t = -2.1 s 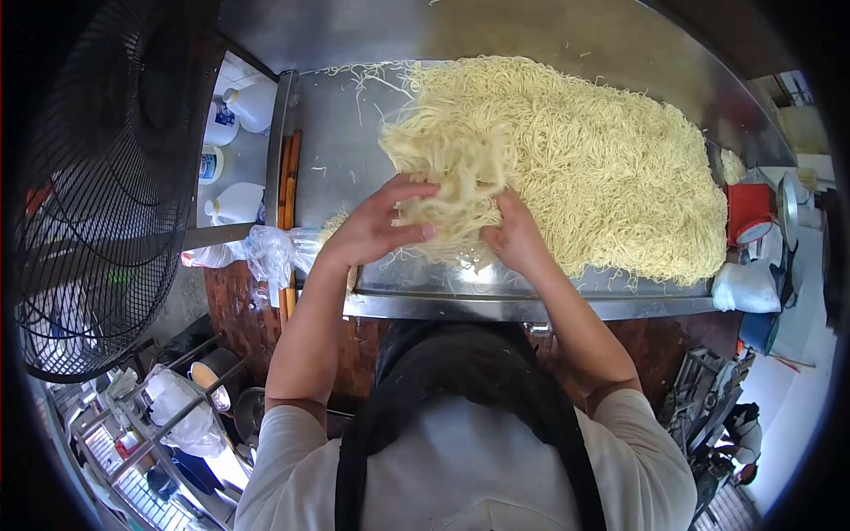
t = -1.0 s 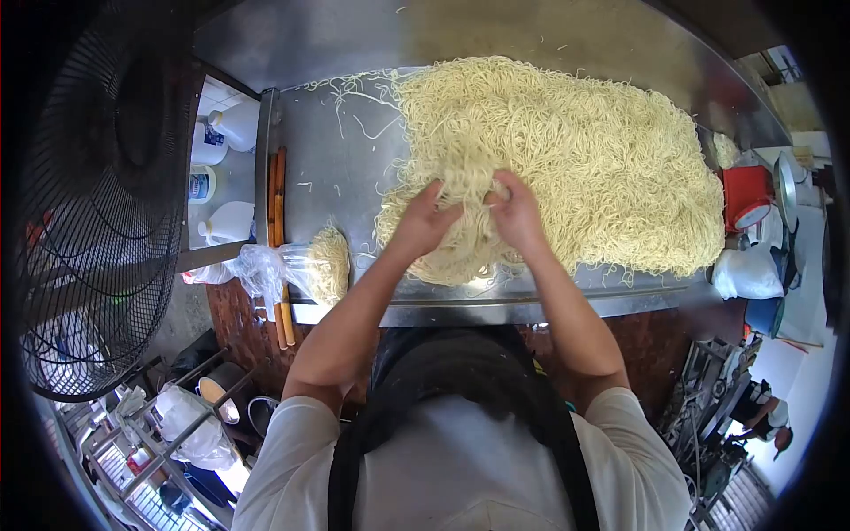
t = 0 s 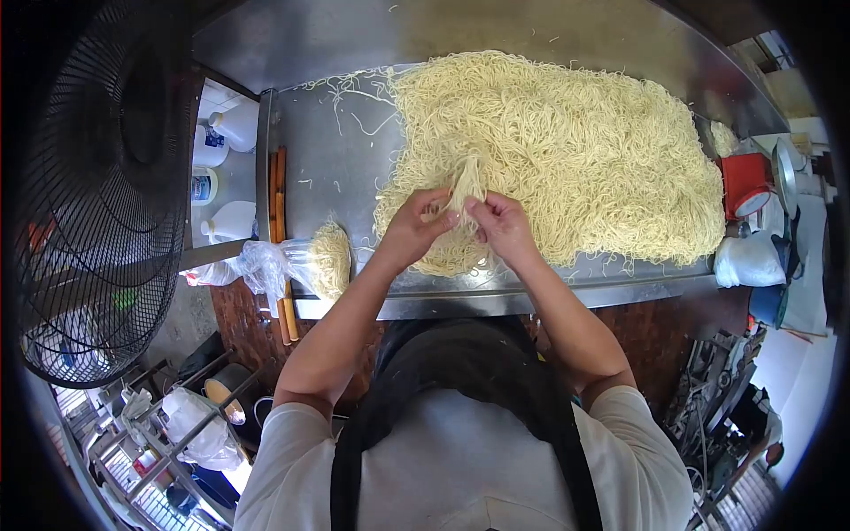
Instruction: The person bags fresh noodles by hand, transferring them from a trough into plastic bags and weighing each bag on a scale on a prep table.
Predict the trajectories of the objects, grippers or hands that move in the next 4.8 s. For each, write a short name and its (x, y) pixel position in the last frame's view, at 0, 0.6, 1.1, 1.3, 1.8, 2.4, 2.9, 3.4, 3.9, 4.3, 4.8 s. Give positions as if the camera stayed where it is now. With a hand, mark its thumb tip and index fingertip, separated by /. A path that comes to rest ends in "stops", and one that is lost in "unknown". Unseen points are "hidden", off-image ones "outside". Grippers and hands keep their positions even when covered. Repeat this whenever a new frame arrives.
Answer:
loose bunch of pale yellow noodles: (464, 192) (456, 213) (449, 234) (461, 211) (448, 225) (458, 228) (449, 228) (449, 225) (466, 219) (463, 225) (457, 238)
left hand: (457, 214)/(450, 197) (392, 215)/(399, 208) (436, 240)/(433, 240) (386, 233)/(383, 234) (442, 246)/(435, 252) (419, 231)/(429, 234) (449, 261)/(441, 253) (445, 256)/(438, 262) (436, 219)/(428, 208) (431, 219)/(431, 226) (441, 244)/(450, 242)
right hand: (463, 204)/(466, 217) (529, 215)/(541, 200) (463, 220)/(463, 222) (540, 194)/(535, 194) (447, 237)/(448, 244) (499, 225)/(506, 214) (446, 250)/(441, 246) (442, 246)/(453, 252) (484, 212)/(488, 217) (492, 212)/(489, 217) (465, 237)/(466, 235)

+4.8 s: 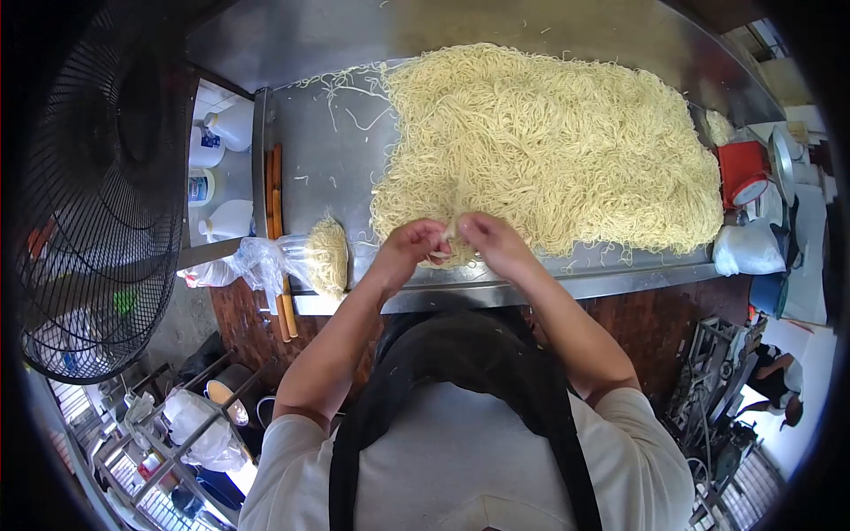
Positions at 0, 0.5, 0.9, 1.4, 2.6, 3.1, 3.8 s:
left hand: (437, 235)/(446, 233) (451, 218)/(452, 219) (445, 216)/(447, 220) (447, 223)/(451, 221) (450, 246)/(446, 244) (445, 236)/(443, 240) (433, 244)/(426, 240)
right hand: (460, 227)/(462, 225) (451, 224)/(463, 236) (455, 225)/(462, 233) (466, 220)/(466, 228) (451, 240)/(458, 246) (450, 241)/(452, 241) (464, 215)/(468, 225)

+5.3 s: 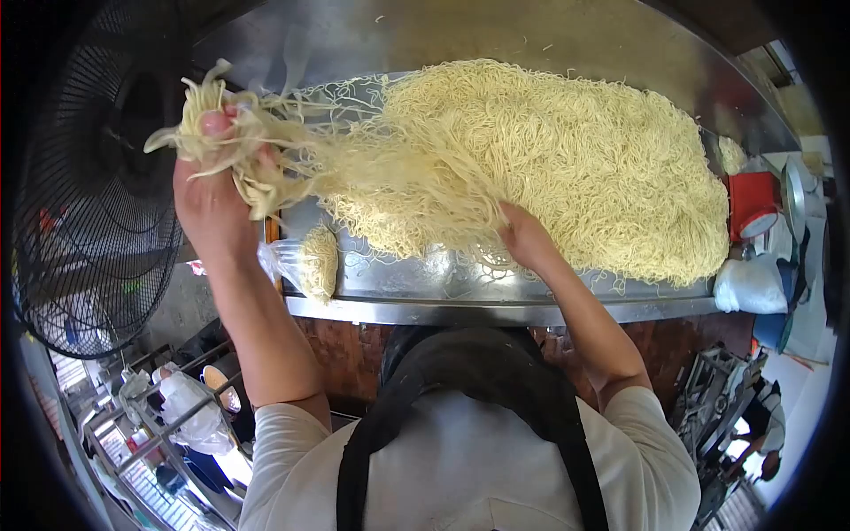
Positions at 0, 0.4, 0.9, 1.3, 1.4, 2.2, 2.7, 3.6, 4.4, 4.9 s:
loose bunch of pale yellow noodles: (352, 166) (400, 178) (402, 196) (418, 220) (417, 218) (458, 233) (460, 239) (464, 243) (458, 247) (465, 253)
left hand: (235, 121)/(252, 115) (400, 184)/(399, 171) (352, 188)/(354, 183) (395, 215)/(392, 202) (365, 182)/(333, 149) (463, 239)/(463, 235) (466, 256)/(465, 250) (411, 242)/(414, 245) (445, 257)/(445, 249) (467, 267)/(467, 251)
right hand: (499, 226)/(498, 210) (432, 226)/(428, 196) (466, 224)/(473, 213) (429, 249)/(434, 239) (440, 253)/(435, 240) (462, 244)/(463, 243) (464, 246)/(464, 221) (521, 239)/(519, 226) (457, 255)/(458, 258) (465, 252)/(466, 257)

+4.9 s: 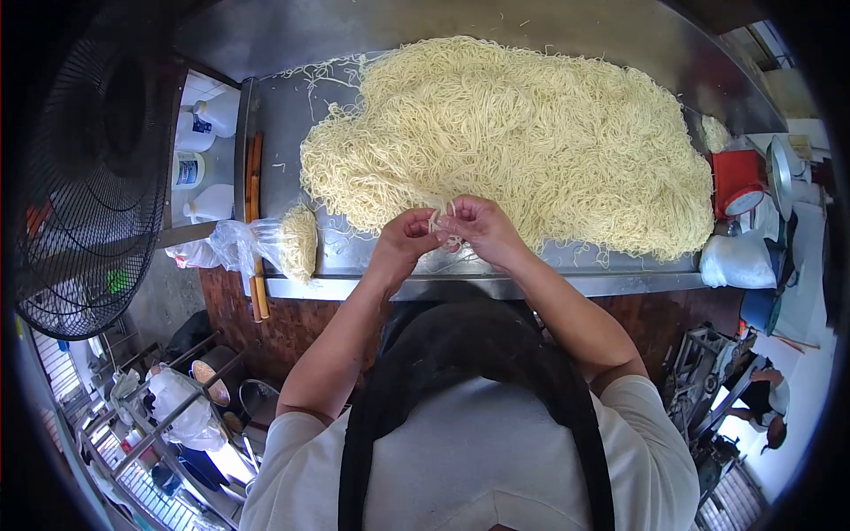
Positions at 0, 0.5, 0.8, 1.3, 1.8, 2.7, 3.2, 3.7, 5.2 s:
loose bunch of pale yellow noodles: (442, 219) (442, 215) (438, 207) (448, 216) (433, 207) (429, 192) (406, 161) (404, 143) (398, 159)
left hand: (444, 234)/(444, 218) (439, 215)/(442, 214) (402, 208)/(404, 206) (442, 229)/(446, 205) (408, 209)/(388, 194) (419, 197)/(435, 195) (345, 169)/(332, 166) (360, 140)/(336, 118) (354, 193)/(337, 166)
right hand: (441, 217)/(443, 224) (439, 223)/(446, 223) (473, 196)/(472, 198) (435, 231)/(429, 209) (476, 222)/(451, 203) (426, 202)/(419, 201) (470, 195)/(472, 150) (454, 180)/(461, 129) (431, 171)/(402, 127)

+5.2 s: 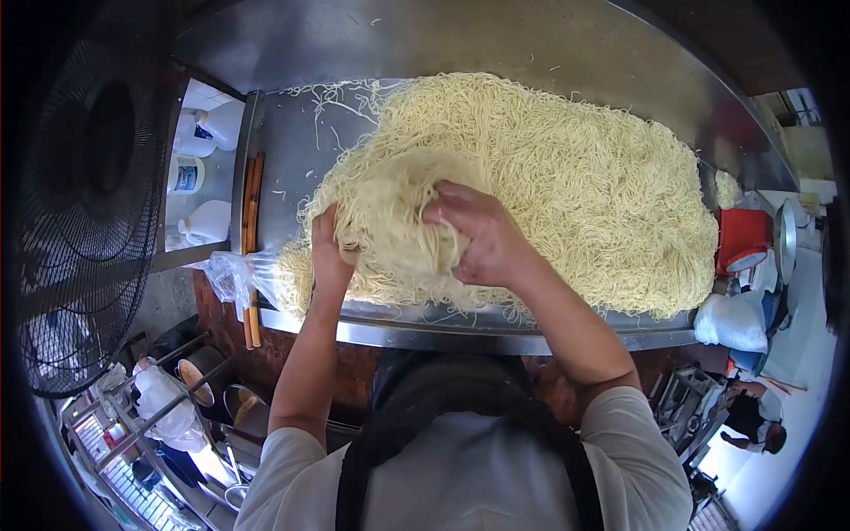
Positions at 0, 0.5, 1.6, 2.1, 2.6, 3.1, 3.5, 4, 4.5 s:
loose bunch of pale yellow noodles: (405, 219) (412, 197) (425, 171) (451, 173) (497, 230) (501, 224) (512, 254) (488, 261) (469, 268)
left hand: (355, 240)/(340, 210) (359, 237)/(346, 200) (354, 240)/(345, 206) (448, 150)/(433, 123) (471, 247)/(467, 196) (428, 235)/(433, 214) (460, 258)/(453, 250) (490, 233)/(489, 233) (466, 275)/(457, 248)
right hand: (442, 253)/(414, 203) (449, 122)/(444, 89) (450, 160)/(434, 132) (495, 216)/(496, 191) (555, 253)/(560, 212) (561, 248)/(571, 218) (537, 287)/(536, 247) (496, 280)/(495, 266) (475, 280)/(481, 256)

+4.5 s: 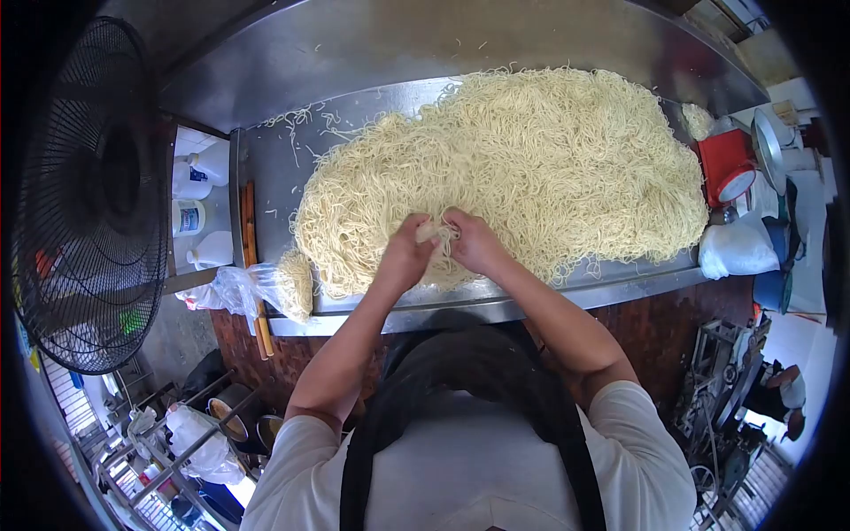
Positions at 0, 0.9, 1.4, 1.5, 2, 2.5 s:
loose bunch of pale yellow noodles: (436, 232) (440, 231) (444, 229) (446, 223) (445, 226) (442, 215)
left hand: (432, 237)/(421, 216) (419, 237)/(422, 217) (405, 219)/(391, 198) (428, 227)/(417, 208) (409, 239)/(400, 218) (397, 232)/(388, 208)
right hand: (444, 243)/(445, 220) (478, 227)/(483, 206) (490, 205)/(495, 185) (469, 213)/(471, 193) (486, 220)/(482, 201) (480, 188)/(481, 179)

